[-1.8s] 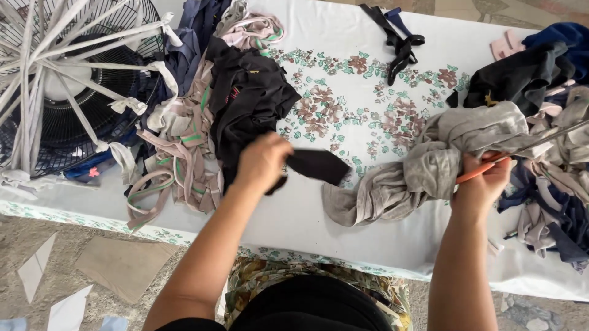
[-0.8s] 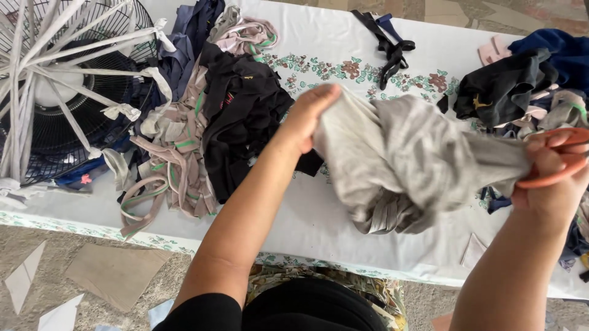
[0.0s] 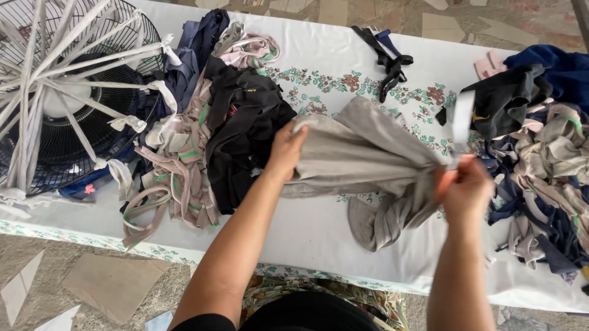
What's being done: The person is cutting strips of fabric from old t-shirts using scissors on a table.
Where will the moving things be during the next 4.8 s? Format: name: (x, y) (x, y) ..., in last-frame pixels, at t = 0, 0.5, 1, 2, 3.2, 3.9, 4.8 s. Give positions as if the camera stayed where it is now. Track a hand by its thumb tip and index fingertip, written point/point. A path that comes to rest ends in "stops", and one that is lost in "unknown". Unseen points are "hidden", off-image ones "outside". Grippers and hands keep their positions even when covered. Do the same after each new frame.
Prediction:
grey t-shirt: (373, 164) (362, 158) (375, 158) (426, 165) (396, 145) (405, 117) (406, 133)
orange-handled scissors: (456, 156) (502, 151) (502, 172) (566, 162) (446, 171) (492, 157) (498, 176)
left hand: (309, 128)/(310, 121) (324, 140)/(327, 132) (365, 176)/(367, 160) (339, 168)/(351, 150) (332, 160)/(338, 160) (386, 151)/(391, 149) (346, 185)/(347, 191)
right hand: (444, 168)/(445, 167) (470, 163)/(468, 162) (458, 170)/(453, 179) (580, 119)/(583, 115) (456, 181)/(462, 182) (472, 146)/(481, 158) (467, 158)/(475, 171)

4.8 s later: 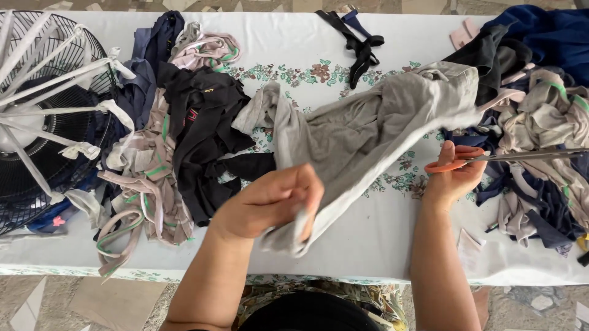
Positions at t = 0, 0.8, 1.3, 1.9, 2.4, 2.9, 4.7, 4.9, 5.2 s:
grey t-shirt: (364, 138) (369, 144) (420, 209) (375, 169) (381, 164) (399, 153) (348, 159) (364, 146) (359, 164)
orange-handled scissors: (483, 159) (490, 168) (494, 160) (500, 148) (396, 145) (436, 139) hidden hidden (565, 155)
black fabric strip: (247, 166) (247, 166) (247, 166) (247, 166) (247, 166) (256, 202) (243, 188) stops
left hand: (303, 204)/(307, 208) (322, 191)/(323, 154) (341, 274)/(333, 271) (283, 149)/(288, 140) (308, 172)/(286, 140) (267, 170)/(258, 149) (149, 78)/(174, 75) (186, 63)/(211, 59) (224, 97)/(234, 86)
right hand: (449, 142)/(460, 155) (456, 154)/(466, 154) (537, 150)/(546, 148) (464, 146)/(466, 149) (381, 161)/(392, 156) (422, 146)/(438, 145) unknown

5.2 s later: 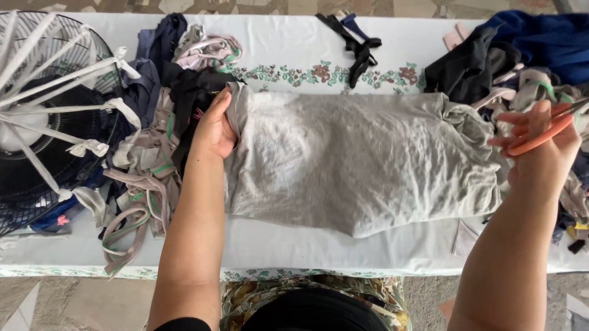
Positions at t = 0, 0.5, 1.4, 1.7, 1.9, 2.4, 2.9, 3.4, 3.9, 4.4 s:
grey t-shirt: (359, 158) (362, 160) (372, 139) (373, 93) (357, 105) (354, 102) (355, 109) (358, 112) (367, 111) (366, 109)
orange-handled scissors: (554, 124) (529, 142) (506, 125) (490, 113) stops
left hand: (228, 95)/(237, 85) (234, 108)/(241, 100) (207, 85)/(217, 74) (240, 51)/(241, 36) (244, 72)/(248, 67) (230, 71)/(239, 65) (235, 117)/(228, 102) (241, 123)/(232, 92) (244, 136)/(237, 109) (253, 171)/(257, 157)
right hand: (537, 104)/(533, 111) (505, 171)/(534, 179) unknown

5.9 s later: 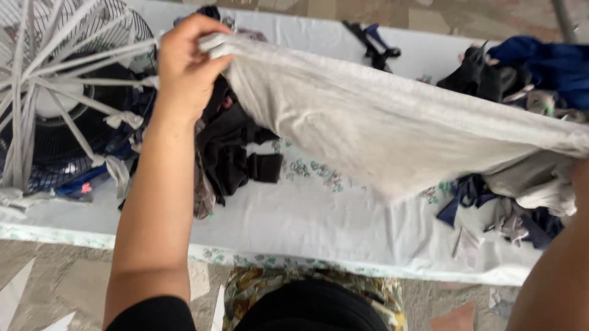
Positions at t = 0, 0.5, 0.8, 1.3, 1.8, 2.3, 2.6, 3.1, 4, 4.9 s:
grey t-shirt: (396, 124) (379, 138) (403, 201) (425, 135) (420, 134) (428, 135) (430, 135) (426, 133) (421, 131) (418, 133)
left hand: (234, 53)/(227, 38) (183, 38)/(179, 36) (260, 81)/(258, 70) (302, 116)/(297, 116) (332, 145)/(325, 141) (329, 164)/(321, 146) (308, 175)/(302, 158) (338, 192)/(329, 173) (314, 200)/(306, 191) (342, 189)/(329, 172)

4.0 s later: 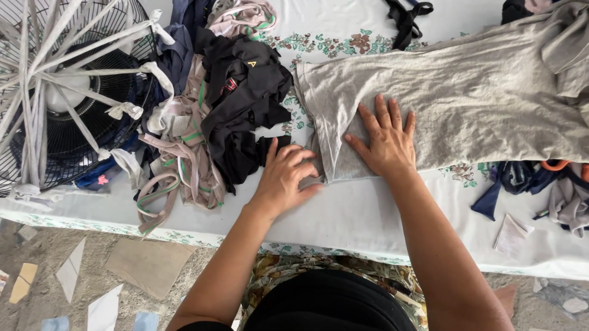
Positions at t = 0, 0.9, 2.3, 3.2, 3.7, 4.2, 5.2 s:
grey t-shirt: (446, 101) (442, 103) (447, 109) (453, 108) (450, 108) (451, 107) (461, 111)
left hand: (320, 188)/(311, 178) (349, 176)/(335, 156) (325, 171)/(330, 168) (337, 175)/(335, 170) (331, 183)/(339, 148) (332, 183)/(339, 167) (334, 175)/(326, 174)
right hand: (346, 139)/(362, 106) (350, 140)/(364, 108) (361, 180)/(371, 171) (389, 182)/(389, 180) (347, 182)/(353, 182) (346, 178)/(351, 184) (522, 156)/(541, 158)

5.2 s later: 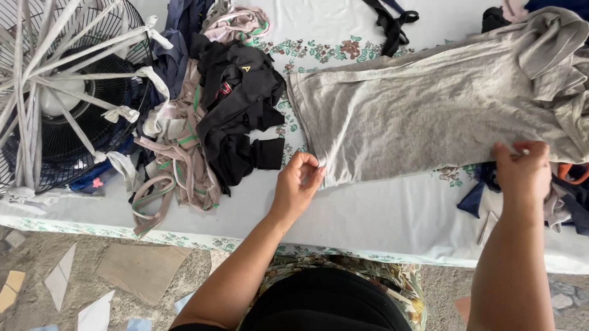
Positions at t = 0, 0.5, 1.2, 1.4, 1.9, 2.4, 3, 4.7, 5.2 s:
orange-handled scissors: (571, 172) (571, 172) (571, 172) (571, 172) (571, 172) (571, 172) (571, 172) (529, 167) hidden
left hand: (324, 170)/(316, 169) (325, 187)/(323, 176) (326, 146)/(315, 141) (325, 143)/(310, 130) (318, 112)/(285, 91) (322, 107)/(320, 92) (294, 93)/(295, 93) (361, 114)/(343, 78) (367, 111)/(347, 75)
right hand: (502, 148)/(519, 149) (495, 148)/(507, 139) (320, 186)/(333, 148) (318, 192)/(337, 145) (316, 205)/(323, 156) (313, 209)/(320, 158) (306, 214)/(315, 164) (536, 176)/(553, 176) unknown

